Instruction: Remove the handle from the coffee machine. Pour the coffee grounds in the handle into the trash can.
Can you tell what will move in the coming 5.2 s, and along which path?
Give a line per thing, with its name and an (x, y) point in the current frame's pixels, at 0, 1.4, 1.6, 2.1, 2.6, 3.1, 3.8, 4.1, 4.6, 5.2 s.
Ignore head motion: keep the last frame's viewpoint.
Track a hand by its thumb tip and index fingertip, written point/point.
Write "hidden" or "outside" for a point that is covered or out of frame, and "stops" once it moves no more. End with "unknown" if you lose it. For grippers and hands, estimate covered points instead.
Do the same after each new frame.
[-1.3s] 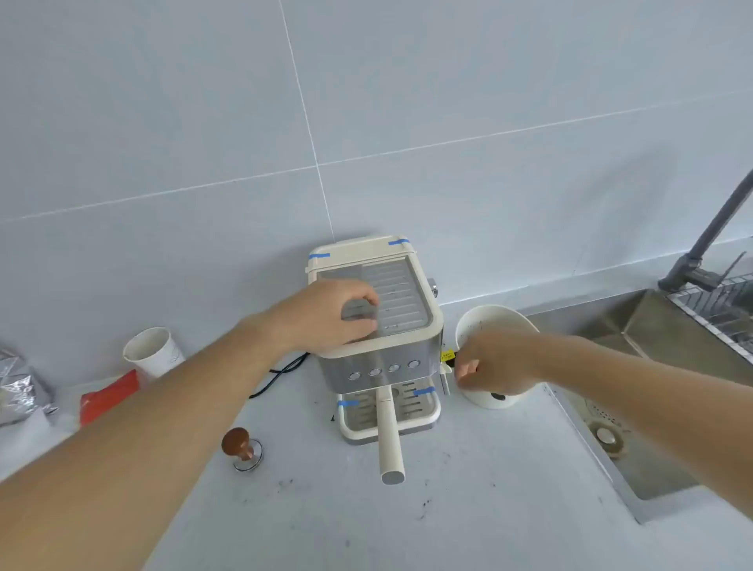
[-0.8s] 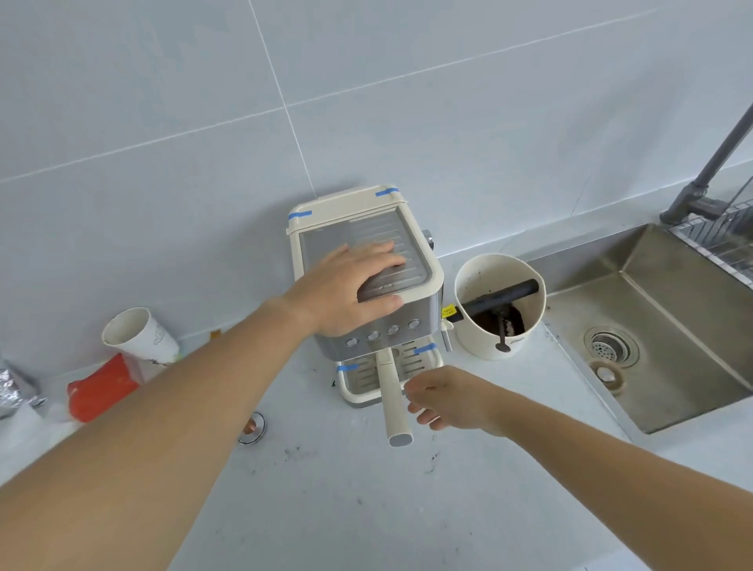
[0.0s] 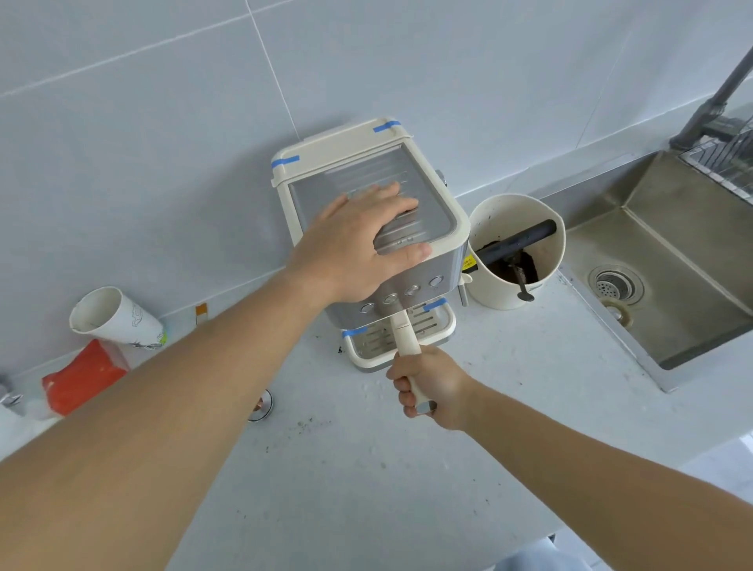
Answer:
cream-handled portafilter: (406, 339) (347, 349) (366, 361) (423, 401) (523, 402) (623, 300) (576, 231) (569, 233) (544, 239) (545, 235)
left hand: (425, 244)/(416, 199) (426, 245)/(417, 199) (427, 245)/(418, 201) (425, 245)/(415, 198) (430, 249)/(414, 199) (447, 211)/(426, 193) (447, 191)/(422, 169) stops
right hand: (392, 381)/(404, 372) (305, 364)/(323, 361) (325, 391)/(342, 384) (398, 452)/(416, 443) (503, 460)/(516, 447) (614, 309)/(579, 333) (572, 246)/(557, 261) (561, 254)/(555, 263) (548, 278)/(546, 256) (549, 274)/(551, 259)

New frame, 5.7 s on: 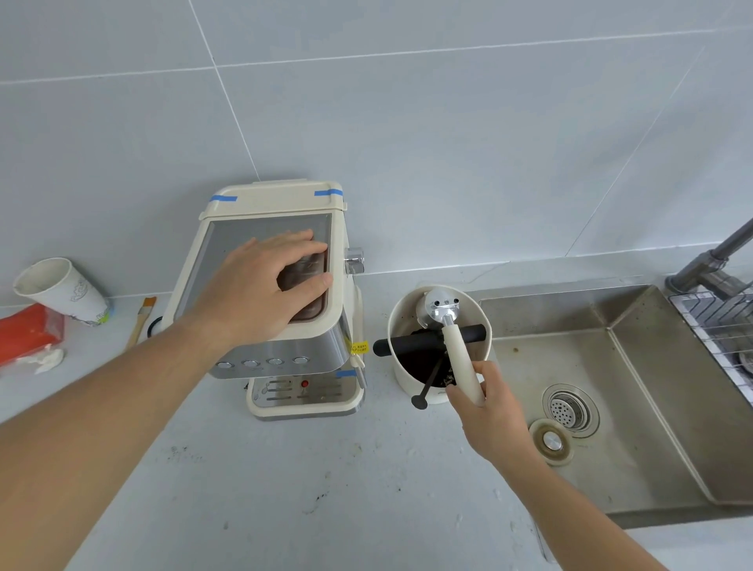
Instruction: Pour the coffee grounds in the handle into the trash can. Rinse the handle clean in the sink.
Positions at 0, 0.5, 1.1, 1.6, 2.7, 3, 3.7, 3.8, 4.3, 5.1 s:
cream-handled portafilter: (456, 345) (464, 353) (481, 379) (478, 387) (729, 344) (744, 352) (722, 350) (723, 352) (742, 351) outside
left hand: (326, 274)/(328, 242) (326, 273)/(328, 243) (325, 273)/(325, 244) (322, 274)/(324, 247) (686, 322)/(678, 338) outside/(722, 352) (729, 332)/(735, 344) (730, 333)/(735, 345) (749, 336)/outside outside
right hand: (452, 385)/(462, 373) (453, 385)/(461, 374) (475, 400)/(453, 388) (474, 420)/(449, 399) (748, 367)/(679, 369) outside/(708, 383) outside outside outside outside

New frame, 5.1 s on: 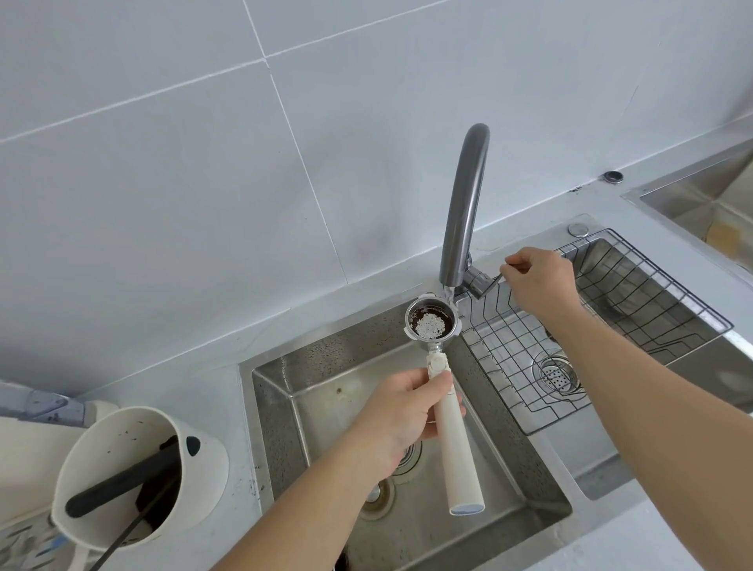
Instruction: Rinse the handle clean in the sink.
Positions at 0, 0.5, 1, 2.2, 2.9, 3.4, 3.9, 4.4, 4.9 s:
cream-handled portafilter: (446, 398) (448, 395) (427, 399) (440, 385) (432, 404) (431, 405) (424, 391) (409, 411) (429, 411)
left hand: (451, 374)/(460, 382) (452, 366)/(464, 377) (448, 381)/(447, 398) (450, 358)/(470, 375) (446, 387)/(461, 404) (443, 389)/(456, 399) (433, 377)/(443, 384) (417, 396)/(427, 406) (438, 392)/(453, 403)

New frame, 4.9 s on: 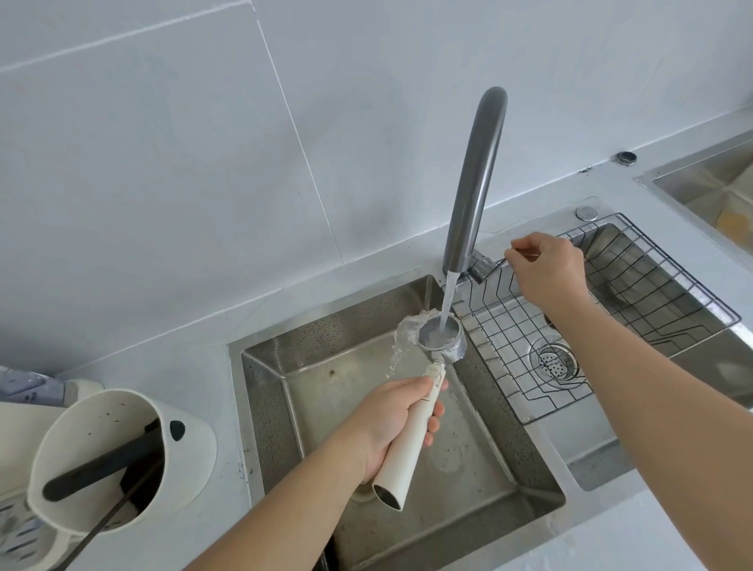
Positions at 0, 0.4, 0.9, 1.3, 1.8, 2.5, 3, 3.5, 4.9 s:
cream-handled portafilter: (425, 400) (429, 387) (436, 361) (429, 362) (409, 398) (417, 393) (424, 373) (434, 362) (367, 369)
left hand: (435, 382)/(451, 392) (443, 365)/(449, 377) (447, 343)/(454, 353) (444, 350)/(449, 357) (424, 392)/(432, 384) (420, 372)/(433, 378) (434, 352)/(453, 362) (442, 347)/(452, 359) (379, 371)/(378, 348)

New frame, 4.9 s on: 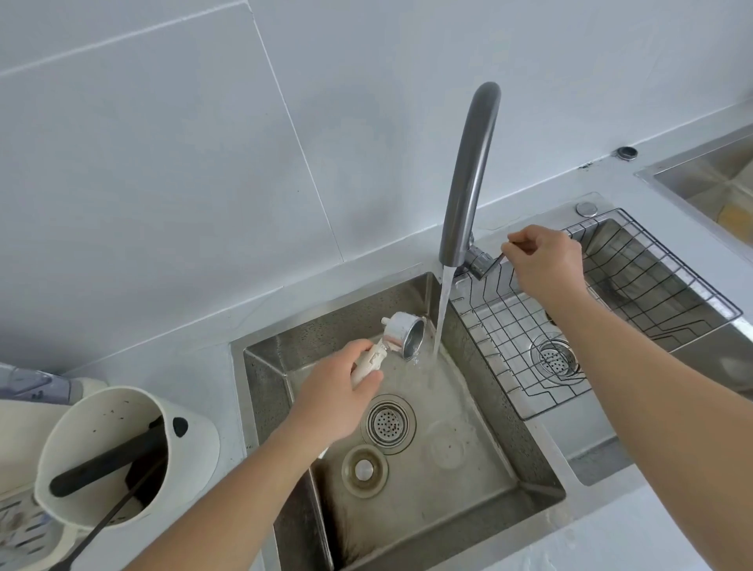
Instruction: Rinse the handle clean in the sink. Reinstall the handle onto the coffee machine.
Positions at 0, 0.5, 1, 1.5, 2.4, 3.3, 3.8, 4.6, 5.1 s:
cream-handled portafilter: (367, 365) (347, 360) (332, 373) (340, 406) (329, 437) outside outside outside outside
left hand: (379, 367)/(378, 345) (353, 364)/(352, 342) (339, 380)/(337, 360) (353, 401)/(351, 385) (340, 407)/(346, 406) outside/(144, 569) outside outside outside
right hand: (510, 242)/(510, 239) (499, 233)/(499, 232) (500, 237)/(499, 234) (500, 279)/(499, 269) (314, 511)/(313, 497) outside outside outside outside

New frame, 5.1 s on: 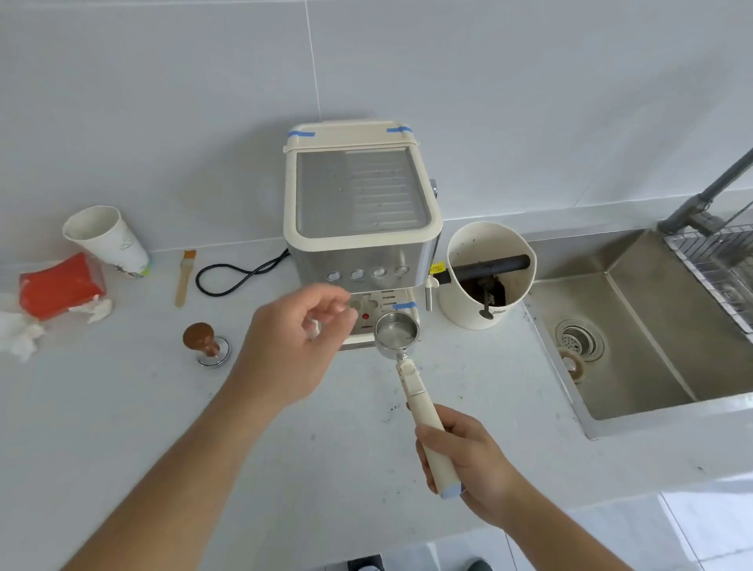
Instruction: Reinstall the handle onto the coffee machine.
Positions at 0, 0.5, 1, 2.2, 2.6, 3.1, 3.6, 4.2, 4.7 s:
cream-handled portafilter: (416, 394) (391, 371) (376, 340) (327, 315) (314, 311) (309, 309) (313, 312) (346, 319) (365, 318)
left hand: (350, 313)/(353, 304) (383, 215)/(379, 197) (386, 218)/(390, 185) (387, 216)/(390, 186) (386, 215)/(390, 187) (384, 213)/(390, 186) (385, 214)/(389, 187) (383, 212)/(389, 179) (381, 217)/(391, 186)
right hand: (414, 437)/(414, 443) (378, 404)/(371, 389) (353, 373)/(357, 353) (289, 319)/(315, 308) (277, 300)/(310, 299) (275, 295)/(309, 300) (282, 307)/(312, 300) (317, 340)/(328, 317) (343, 357)/(351, 337)

